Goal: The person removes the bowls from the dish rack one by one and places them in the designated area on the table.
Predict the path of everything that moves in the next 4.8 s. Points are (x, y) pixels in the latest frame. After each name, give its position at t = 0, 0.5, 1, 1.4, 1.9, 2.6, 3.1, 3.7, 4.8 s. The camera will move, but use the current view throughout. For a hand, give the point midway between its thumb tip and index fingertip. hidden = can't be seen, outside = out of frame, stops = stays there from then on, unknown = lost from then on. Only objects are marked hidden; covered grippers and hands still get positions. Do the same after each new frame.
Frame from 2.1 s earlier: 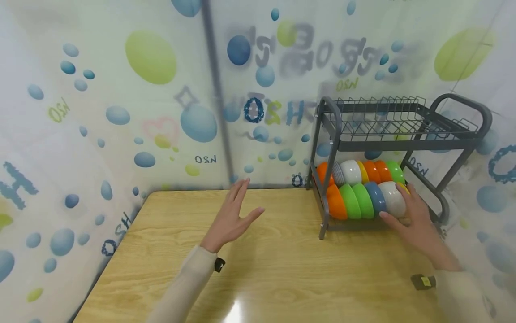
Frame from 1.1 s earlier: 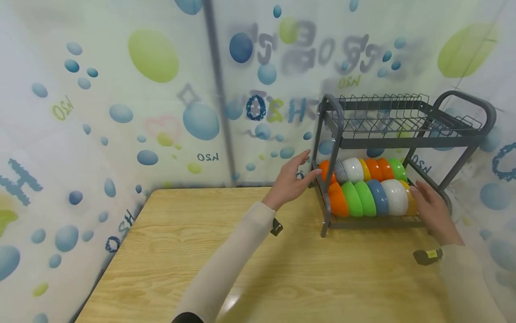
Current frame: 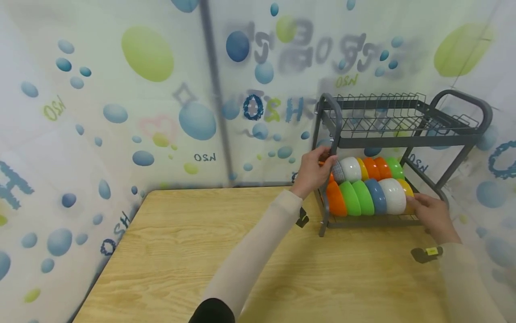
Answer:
yellow bowl: (407, 196) (411, 193) (412, 183) (412, 176) (391, 174) (364, 190) (355, 194) (332, 200) (299, 219)
left hand: (333, 156) (332, 156) (332, 156) (333, 157) (333, 157) (332, 157) (321, 166) (315, 202) (286, 237)

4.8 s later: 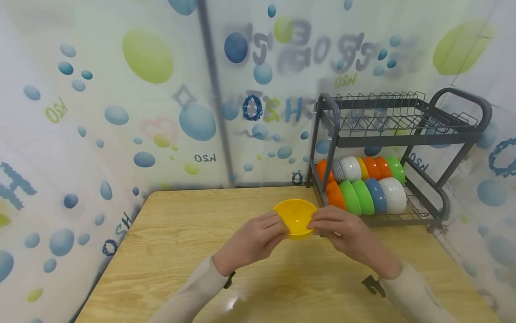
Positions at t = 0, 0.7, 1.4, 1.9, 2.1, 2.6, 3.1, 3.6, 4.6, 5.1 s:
yellow bowl: (296, 218) (263, 200) (231, 187) (225, 187) (225, 188) (225, 194) stops
left hand: (285, 236) (257, 219) (228, 202) (223, 199) (223, 199) (222, 205) (223, 205) (234, 200) (279, 179) (311, 156)
right hand: (307, 231) (322, 184) (324, 157) (325, 158) (325, 158) (325, 158) (325, 158) (325, 158) (325, 159) (329, 163)

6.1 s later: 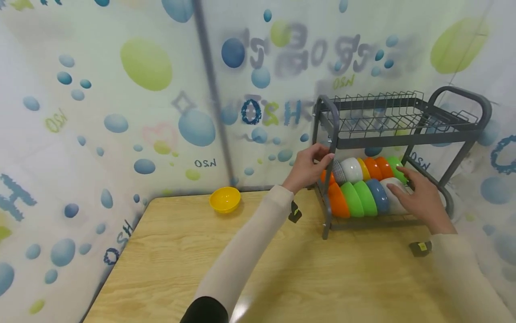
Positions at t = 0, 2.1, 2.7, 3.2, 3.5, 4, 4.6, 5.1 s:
white bowl: (394, 196) hidden (390, 174) (371, 180) (365, 186) (349, 195) (322, 205) (304, 216)
left hand: (329, 155) (329, 156) (329, 156) (328, 156) (327, 157) (321, 164) (312, 211) (294, 238)

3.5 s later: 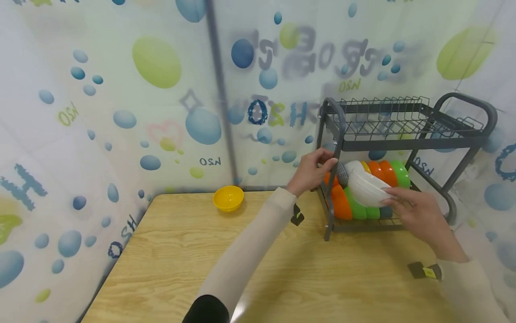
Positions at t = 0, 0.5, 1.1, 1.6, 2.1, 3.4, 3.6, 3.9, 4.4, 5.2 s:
white bowl: (369, 188) (354, 196) (327, 205) (309, 216) (302, 216) (276, 186) (273, 186) (270, 192) (268, 194) (267, 195)
left hand: (332, 158) (326, 165) (316, 211) (297, 237) (292, 236) (274, 201) (271, 199) (268, 203) (266, 206) (272, 202)
right hand: (379, 199) (363, 208) (340, 221) (319, 232) (311, 233) (334, 158) stops

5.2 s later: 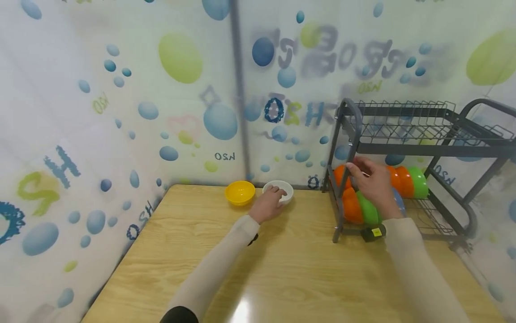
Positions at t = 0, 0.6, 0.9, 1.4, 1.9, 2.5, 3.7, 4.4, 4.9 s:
blue bowl: (398, 202) (398, 202) (398, 202) (398, 202) (398, 202) (398, 202) (401, 198) (398, 186) (382, 186)
left hand: (282, 200) (305, 184) (323, 174) (343, 163) (349, 157) stops
right hand: (347, 160) (347, 162) (351, 167) (370, 175) (392, 189) (397, 205) (411, 200) (406, 195) (392, 198)

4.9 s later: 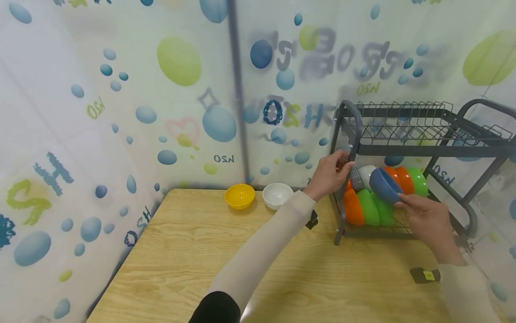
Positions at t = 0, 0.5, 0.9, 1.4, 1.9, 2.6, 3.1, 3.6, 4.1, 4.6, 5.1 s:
blue bowl: (386, 188) (379, 192) (373, 196) (354, 203) (341, 210) (326, 214) (307, 203) (271, 183) (236, 173) (214, 178) (205, 190)
left hand: (349, 162) (348, 162) (344, 162) (342, 192) (328, 228) (314, 231) (299, 220) (266, 200) (233, 186) (212, 189) (204, 199)
right hand: (393, 199) (385, 208) (382, 212) (372, 220) (357, 226) (335, 228) (330, 210) (348, 177) (346, 164) stops

